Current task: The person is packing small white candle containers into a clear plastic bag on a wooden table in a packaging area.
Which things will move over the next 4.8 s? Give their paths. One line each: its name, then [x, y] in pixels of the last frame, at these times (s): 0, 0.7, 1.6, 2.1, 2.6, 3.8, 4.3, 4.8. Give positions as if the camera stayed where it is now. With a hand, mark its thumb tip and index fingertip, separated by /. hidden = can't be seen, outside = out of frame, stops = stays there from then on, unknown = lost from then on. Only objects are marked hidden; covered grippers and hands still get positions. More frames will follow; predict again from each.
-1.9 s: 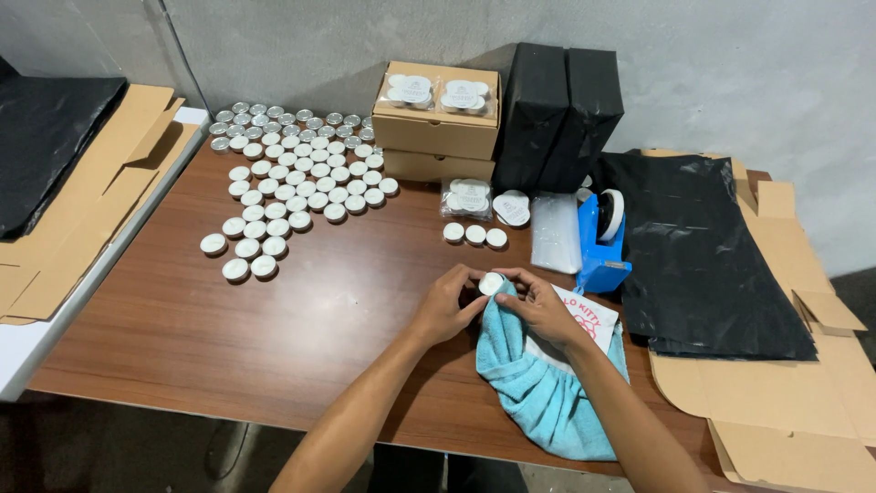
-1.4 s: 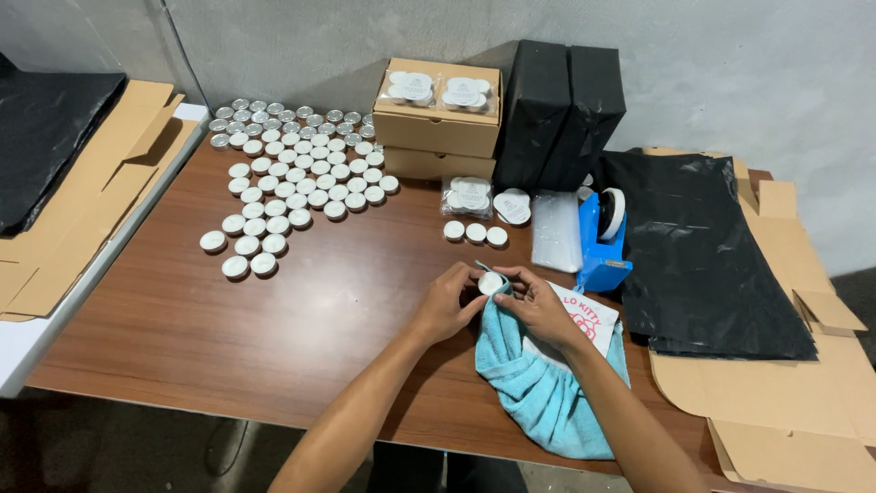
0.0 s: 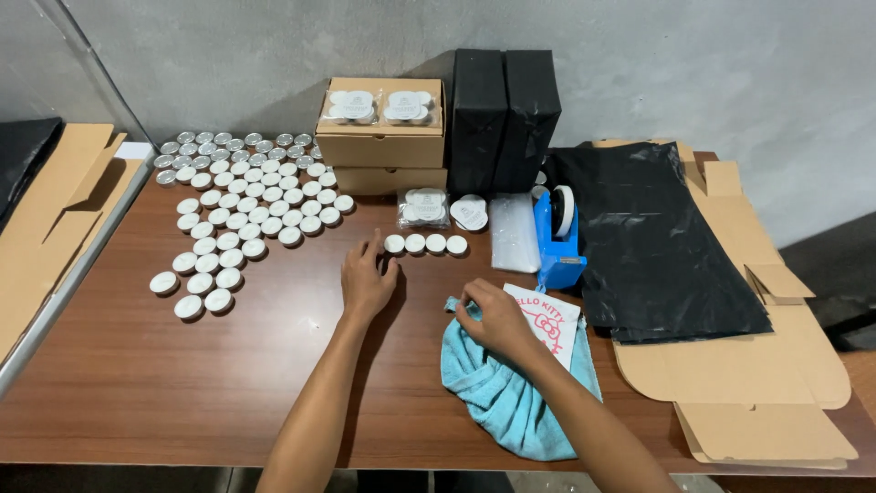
turquoise Hello Kitty towel: [517, 374] [534, 387] stops
small clear plastic bag: [513, 233] [513, 233] [513, 233] [513, 233] [511, 255] [469, 289] [460, 278] [463, 280]
left hand: [392, 262]/[379, 235] [388, 265]/[387, 250] [390, 265]/[391, 258] [389, 265]/[392, 259] [388, 263]/[390, 256] [433, 295]/[435, 281] [428, 287]/[435, 270] [432, 293]/[433, 283]
right hand: [458, 309]/[465, 309] [512, 282]/[516, 285] [506, 274]/[514, 277] [506, 278]/[510, 277] [514, 282]/[515, 288] [508, 287]/[511, 288] [492, 278]/[491, 275] [502, 271]/[497, 269]

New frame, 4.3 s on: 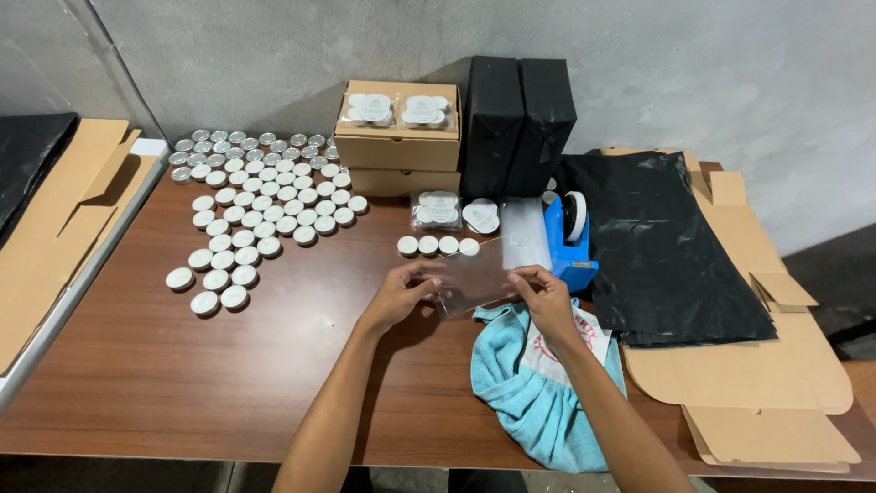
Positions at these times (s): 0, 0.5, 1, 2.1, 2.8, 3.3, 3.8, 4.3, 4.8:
white tealight candle: [407, 245] [407, 245] [407, 245] [416, 255] [463, 258] [499, 260] [488, 268] [473, 272] [459, 277]
small clear plastic bag: [474, 277] [477, 279] [395, 228] [372, 208] [427, 251] [442, 260] [451, 273] [461, 271] [479, 270]
left hand: [445, 284]/[451, 267] [448, 290]/[449, 280] [386, 254]/[385, 246] [358, 237]/[356, 235] [404, 256]/[405, 251] [415, 263]/[416, 258] [422, 274]/[425, 267] [427, 270]/[435, 259] [438, 263]/[450, 252]
right hand: [506, 277]/[505, 274] [516, 270]/[511, 268] [524, 269]/[524, 262] [401, 294]/[405, 266] [474, 291]/[467, 276] [487, 276]/[498, 255] [485, 285]/[487, 254] [486, 284]/[485, 249] [519, 264]/[518, 240]

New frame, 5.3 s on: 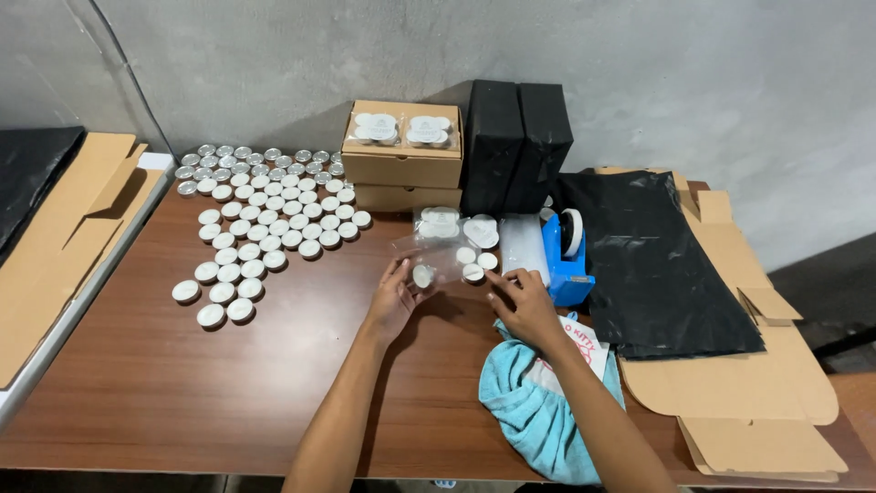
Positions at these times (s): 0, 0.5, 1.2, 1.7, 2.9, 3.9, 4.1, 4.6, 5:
white tealight candle: [423, 275] [426, 287] [427, 293] [433, 304] [412, 285] [437, 307] stops
white tealight candle: [472, 273] [478, 295] [510, 270] [493, 292] [398, 265] [433, 284] stops
white tealight candle: [487, 262] [487, 262] [487, 262] [487, 262] [487, 262] [496, 294] [500, 289] [507, 286] [500, 289]
small clear plastic bag: [433, 260] [442, 269] [449, 273] [458, 289] [422, 261] [462, 289] stops
left hand: [409, 261]/[418, 252] [427, 279]/[426, 268] [433, 285]/[432, 277] [439, 297]/[439, 289] [416, 275]/[414, 265] [441, 289]/[442, 288] stops
right hand: [490, 296]/[487, 277] [480, 308]/[484, 295] [502, 285]/[511, 256] [492, 311]/[491, 280] [485, 288]/[483, 270] [497, 307]/[507, 301] [498, 304]/[508, 274] [506, 302]/[515, 259] [502, 304]/[526, 247]

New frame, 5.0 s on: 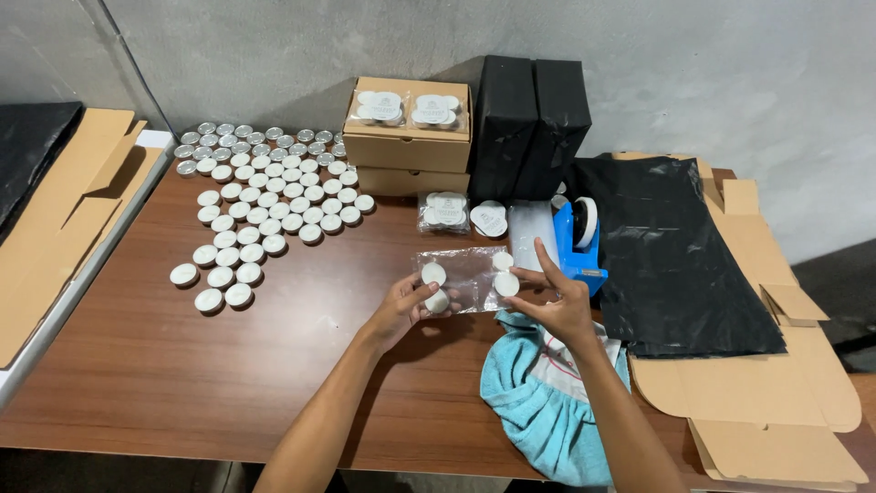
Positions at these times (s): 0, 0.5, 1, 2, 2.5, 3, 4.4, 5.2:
white tealight candle: [437, 301] [446, 313] [437, 305] [435, 307] [441, 314] [450, 323] [455, 327] [450, 322]
white tealight candle: [434, 274] [447, 287] [432, 279] [425, 281] [435, 287] [447, 296] [459, 305] [454, 302]
white tealight candle: [502, 260] [502, 260] [502, 260] [517, 265] [507, 289] [479, 295] [483, 303] [479, 303]
white tealight candle: [506, 283] [484, 311] [461, 300] [457, 298] [464, 309] [474, 321] stops
small clear plastic bag: [464, 281] [474, 298] [465, 282] [457, 279] [468, 291] [478, 304] [469, 298] [466, 293]
left hand: [441, 282]/[444, 280] [452, 301]/[458, 287] [448, 299]/[441, 281] [449, 294]/[453, 283] [457, 306]/[459, 297] [468, 320]/[462, 313] [447, 296]/[448, 291] [437, 283]/[451, 276]
right hand: [507, 299]/[535, 241] [490, 324]/[499, 249] [527, 279]/[539, 243] [509, 281]/[519, 252] [503, 307]/[502, 272] [490, 308]/[488, 279] [508, 251]/[502, 255] [494, 215]/[499, 211]

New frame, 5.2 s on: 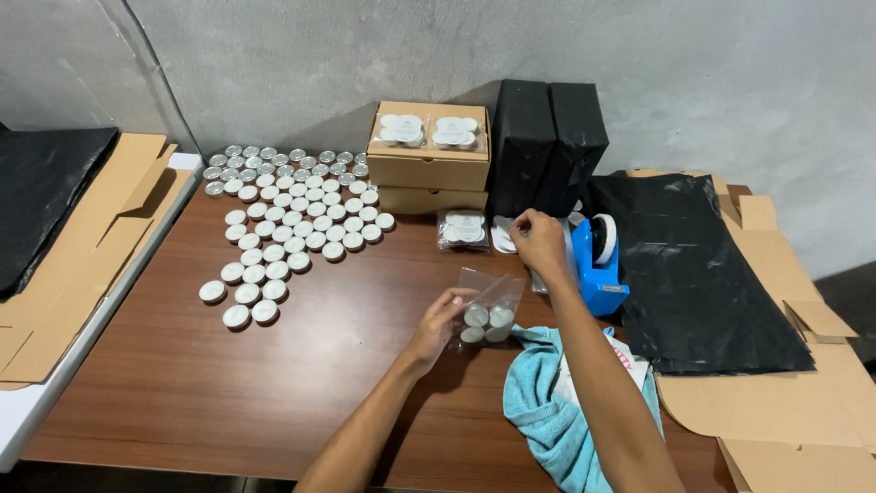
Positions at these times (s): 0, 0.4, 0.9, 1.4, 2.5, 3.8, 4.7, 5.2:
round white paper label: [508, 233] [524, 236] [514, 256] [496, 305] [485, 319] [492, 309] stops
left hand: [459, 297]/[473, 290] [461, 300]/[478, 289] [462, 301]/[480, 289] [465, 301]/[484, 293] [461, 295]/[479, 285] [467, 299]/[470, 292] [464, 303]/[460, 313] [464, 304]/[454, 312]
right hand: [513, 230]/[517, 226] [530, 240]/[532, 203] [527, 253]/[519, 236] [501, 285]/[495, 285] [486, 305]/[485, 302] [511, 295]/[509, 286] [520, 291]/[528, 291] [499, 313]/[501, 298]

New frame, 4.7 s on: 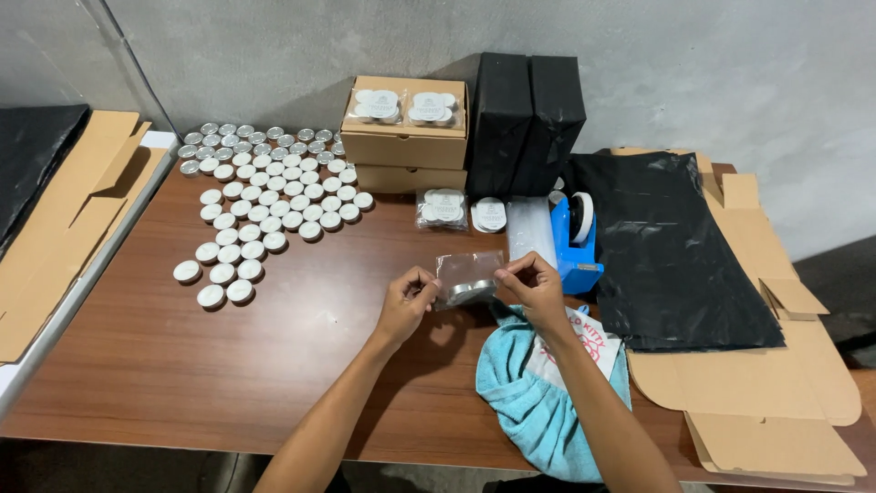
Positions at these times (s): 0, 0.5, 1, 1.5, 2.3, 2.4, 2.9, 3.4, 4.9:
small clear plastic bag: [469, 281] [466, 293] [468, 290] [468, 290] [469, 292] [469, 293] [468, 292] [467, 291] [476, 308]
left hand: [441, 283]/[437, 293] [440, 284]/[430, 292] [445, 294]/[440, 287] [449, 298]/[444, 285] [448, 300]/[445, 287] [449, 299]/[444, 287] [447, 301]/[443, 286] [448, 302]/[442, 289] [464, 326]/[459, 318]
right hand: [496, 271]/[504, 271] [475, 293]/[476, 278] [476, 293]/[478, 280] [544, 251]/[554, 244] [594, 258]/[589, 260] [595, 261]/[590, 263] [592, 276]/[592, 288] [581, 278]/[586, 287] [473, 298]/[483, 269]

